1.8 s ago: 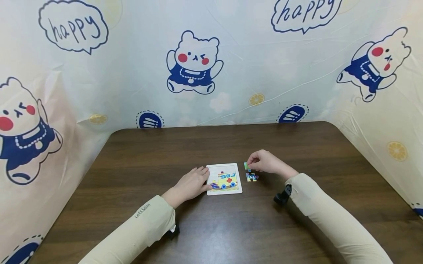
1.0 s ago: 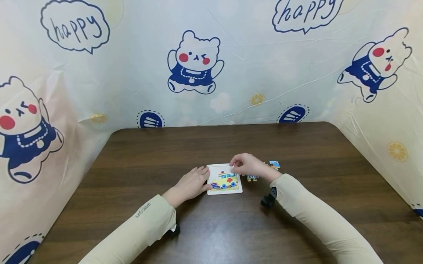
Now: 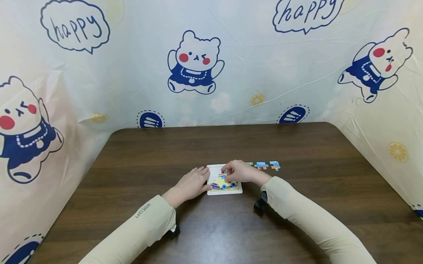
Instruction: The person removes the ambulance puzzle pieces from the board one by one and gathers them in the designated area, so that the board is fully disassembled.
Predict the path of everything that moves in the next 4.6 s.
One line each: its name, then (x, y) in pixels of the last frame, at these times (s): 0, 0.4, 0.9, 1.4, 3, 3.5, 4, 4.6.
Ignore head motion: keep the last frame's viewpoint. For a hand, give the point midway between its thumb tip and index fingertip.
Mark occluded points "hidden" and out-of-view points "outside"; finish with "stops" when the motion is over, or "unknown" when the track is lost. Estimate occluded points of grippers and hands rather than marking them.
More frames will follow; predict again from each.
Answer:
ambulance puzzle piece with red siren and window: (223, 177) (223, 177) (224, 176) (224, 174) (259, 172) (265, 177) stops
right hand: (216, 176) (217, 176) (218, 171) (219, 170) (255, 166) (261, 171) stops

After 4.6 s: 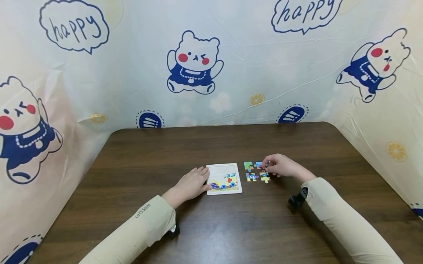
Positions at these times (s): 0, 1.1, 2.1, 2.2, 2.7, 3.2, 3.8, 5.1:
ambulance puzzle piece with red cross and windows: (231, 177) (231, 177) (231, 176) (231, 176) (232, 176) (233, 180) (248, 167) (278, 174)
right hand: (258, 169) (229, 174) (224, 179) (224, 178) (226, 175) (229, 177) (246, 166) (274, 170)

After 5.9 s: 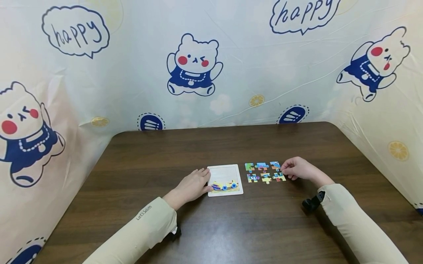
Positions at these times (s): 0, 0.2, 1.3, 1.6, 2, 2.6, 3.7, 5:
ambulance puzzle corner piece with purple bumper: (216, 188) (216, 188) (216, 188) (216, 188) (216, 188) (216, 187) (217, 187) (236, 177)
right hand: (276, 172) (273, 169) (229, 174) (219, 180) (213, 184) (211, 186) (213, 185) (235, 174)

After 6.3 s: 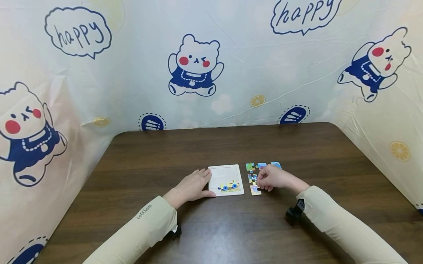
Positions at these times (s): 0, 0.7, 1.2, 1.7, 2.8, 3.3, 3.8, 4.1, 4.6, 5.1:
right hand: (253, 185) (254, 186) (253, 185) (250, 181) (223, 183) stops

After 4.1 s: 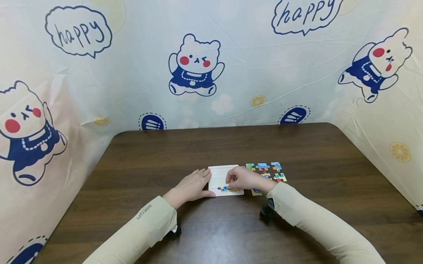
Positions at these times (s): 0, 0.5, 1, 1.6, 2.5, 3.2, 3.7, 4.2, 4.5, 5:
ambulance puzzle edge piece with front wheel: (225, 188) (226, 187) (226, 187) (227, 186) (248, 178) (269, 186) (271, 189) stops
right hand: (222, 187) (222, 185) (222, 184) (224, 184) (246, 175) (266, 182) (269, 185) (268, 184) (267, 182) (252, 174)

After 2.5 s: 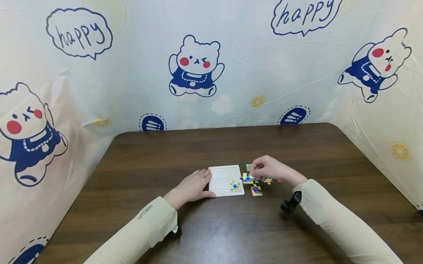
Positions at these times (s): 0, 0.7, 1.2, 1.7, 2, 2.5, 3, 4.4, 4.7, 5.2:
ambulance puzzle edge piece with front wheel: (248, 178) (269, 186) (271, 190) stops
right hand: (246, 175) (266, 182) (269, 185) (269, 184) (268, 182) (252, 174) (234, 181) (229, 185) stops

